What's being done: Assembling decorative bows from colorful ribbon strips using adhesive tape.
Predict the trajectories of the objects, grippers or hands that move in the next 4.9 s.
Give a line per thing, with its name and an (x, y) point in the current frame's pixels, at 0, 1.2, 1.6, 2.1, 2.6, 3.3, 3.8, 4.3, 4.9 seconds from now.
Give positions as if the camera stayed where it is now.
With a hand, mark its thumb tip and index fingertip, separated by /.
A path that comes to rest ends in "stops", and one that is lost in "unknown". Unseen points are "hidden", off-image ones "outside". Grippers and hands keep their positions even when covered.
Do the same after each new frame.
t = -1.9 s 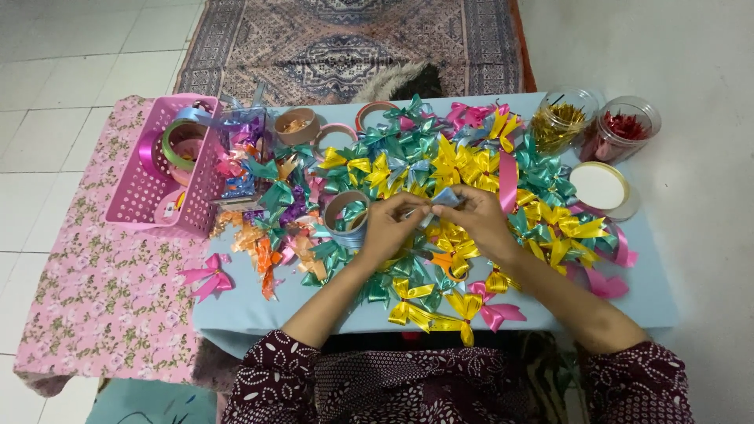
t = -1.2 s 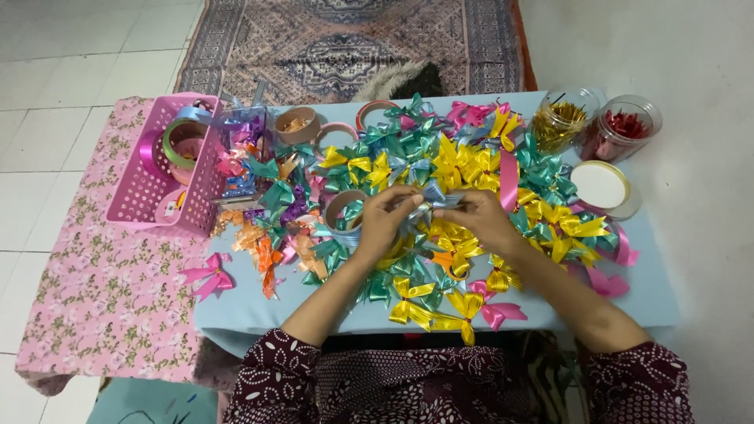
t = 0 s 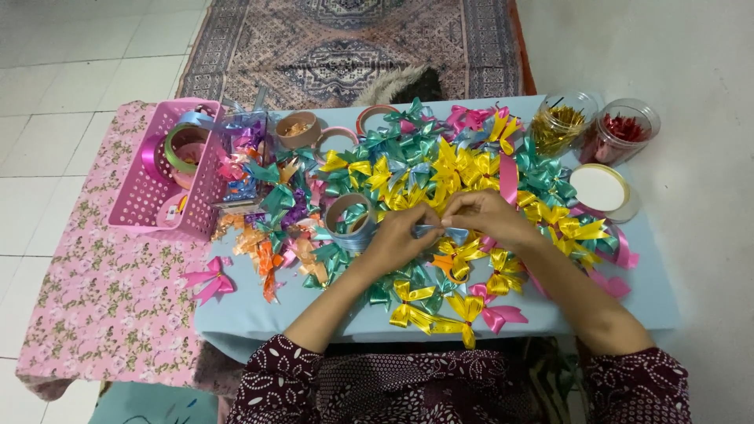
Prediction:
light blue ribbon bow: (441, 230) (433, 205) (433, 201) (435, 204) (440, 213) (432, 219) (432, 226) stops
left hand: (438, 234)/(439, 226) (426, 204)/(422, 196) (418, 200)/(415, 193) (426, 206)/(423, 199) (434, 216)/(431, 211) stops
right hand: (445, 225)/(444, 223) (447, 217)/(445, 196) (436, 221)/(436, 179) (432, 226)/(437, 178) (440, 221)/(434, 196) (442, 215)/(438, 213) (445, 219)/(439, 217) (442, 231)/(437, 221) (439, 225)/(434, 224)

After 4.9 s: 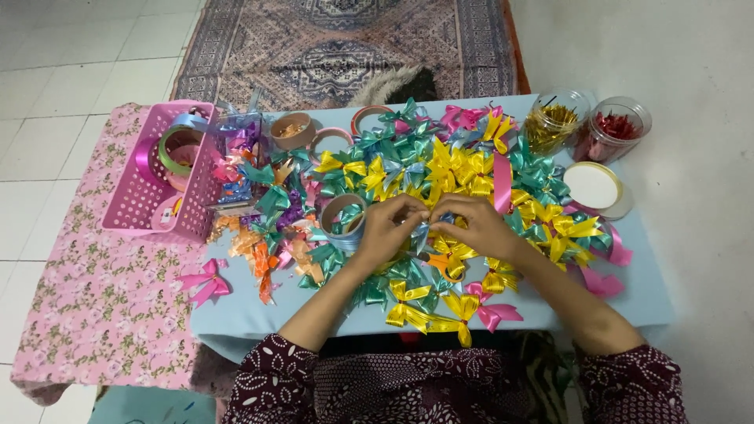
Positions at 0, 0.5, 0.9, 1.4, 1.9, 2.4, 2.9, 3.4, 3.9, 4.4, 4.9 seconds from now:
light blue ribbon bow: (425, 225) (422, 221) (425, 221) (424, 221) (423, 224) (422, 221) (415, 216) (408, 211) (422, 210) (433, 214) (442, 221)
left hand: (426, 214)/(426, 209) (428, 221)/(426, 215) (430, 221)/(430, 221) (429, 215)/(428, 219) (435, 222)/(434, 227) (427, 217)/(430, 218) (419, 209)/(421, 209) (410, 199)/(412, 201) (417, 203)/(418, 207) (424, 210)/(425, 208) (431, 217)/(432, 217)
right hand: (435, 225)/(431, 224) (439, 219)/(431, 214) (437, 218)/(436, 216) (437, 219)/(435, 210) (438, 219)/(434, 214) (436, 210)/(435, 212) (424, 217)/(421, 218) (424, 222)/(423, 219) (423, 216)/(426, 216) (434, 211)/(429, 206) (446, 205)/(437, 212)

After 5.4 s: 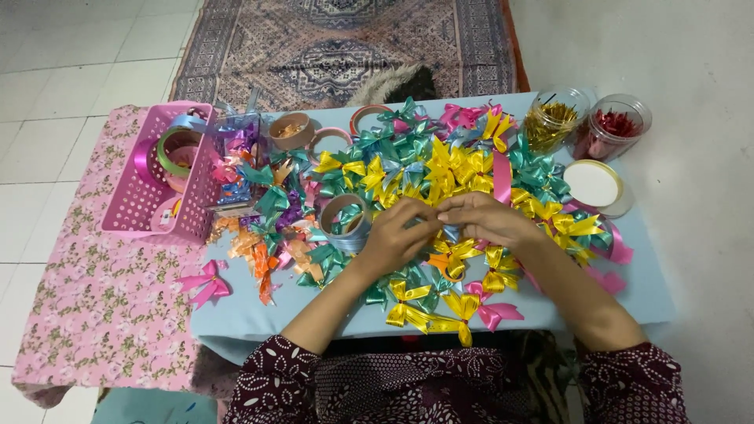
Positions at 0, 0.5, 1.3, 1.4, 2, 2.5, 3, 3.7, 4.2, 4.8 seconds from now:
light blue ribbon bow: (444, 227) (442, 219) (429, 212) (434, 215) (438, 223) (434, 218) (433, 220) (415, 223) (414, 214) (415, 210)
left hand: (436, 223)/(440, 226) (429, 215)/(434, 215) (421, 206)/(426, 205) (425, 213)/(428, 212) (427, 218)/(434, 219) (426, 214)/(433, 217) (427, 213)/(430, 214) (421, 212)/(419, 214) (430, 216)/(427, 207) (427, 211)/(420, 202)
right hand: (444, 216)/(436, 217) (438, 211)/(438, 209) (435, 204)/(435, 199) (437, 211)/(435, 208) (440, 218)/(436, 214) (438, 215)/(438, 213) (432, 212)/(433, 214) (433, 214)/(429, 225) (433, 210)/(429, 210) (435, 212)/(436, 211)

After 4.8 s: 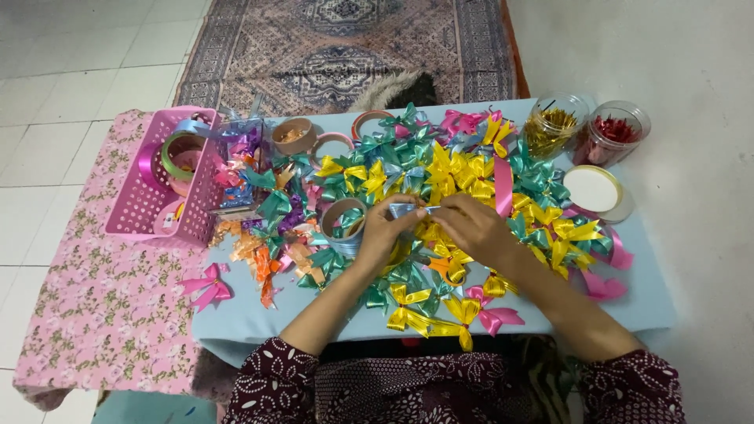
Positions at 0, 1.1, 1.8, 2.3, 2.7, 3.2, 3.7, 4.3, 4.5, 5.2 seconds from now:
light blue ribbon bow: (416, 212) (430, 231) (429, 239) (428, 240) (428, 240) (427, 226) (432, 236) (437, 251) (438, 244) (439, 232)
left hand: (428, 213)/(420, 204) (433, 240)/(432, 231) (430, 242)/(428, 237) (431, 246)/(427, 242) (426, 244)/(424, 240) (426, 232)/(420, 226) (434, 245)/(432, 237) (436, 260)/(443, 250) (434, 251)/(441, 241) (429, 237)/(433, 226)
right hand: (436, 214)/(437, 213) (447, 227)/(452, 232) (446, 238)/(450, 242) (450, 240)/(457, 246) (450, 240)/(458, 244) (446, 224)/(451, 228) (443, 213)/(433, 212) (442, 244)/(441, 242) (438, 237)/(447, 234) (447, 222)/(449, 218)

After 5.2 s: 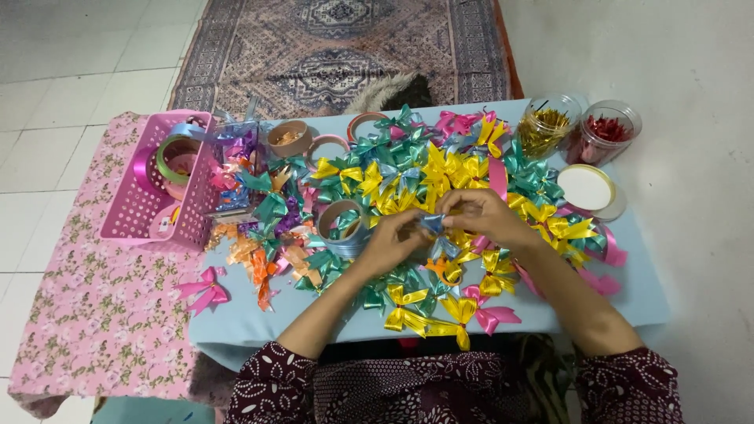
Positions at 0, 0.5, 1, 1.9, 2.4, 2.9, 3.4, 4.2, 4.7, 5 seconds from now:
light blue ribbon bow: (436, 231) (431, 231) (430, 229) (430, 223) stops
left hand: (426, 236)/(430, 225) (428, 230)/(431, 220) (420, 229)/(421, 226) (433, 228)/(424, 202) (427, 221)/(420, 208) (423, 220)/(422, 208) (422, 218)/(421, 207) (432, 232)/(429, 222) (426, 228)/(426, 217) (425, 228)/(427, 220)
right hand: (444, 221)/(445, 217) (437, 224)/(439, 220) (435, 226)/(442, 222) (439, 215)/(436, 212) (431, 222)/(432, 212) (434, 210)/(433, 210) (435, 204)/(435, 205) (436, 215)/(433, 213) stops

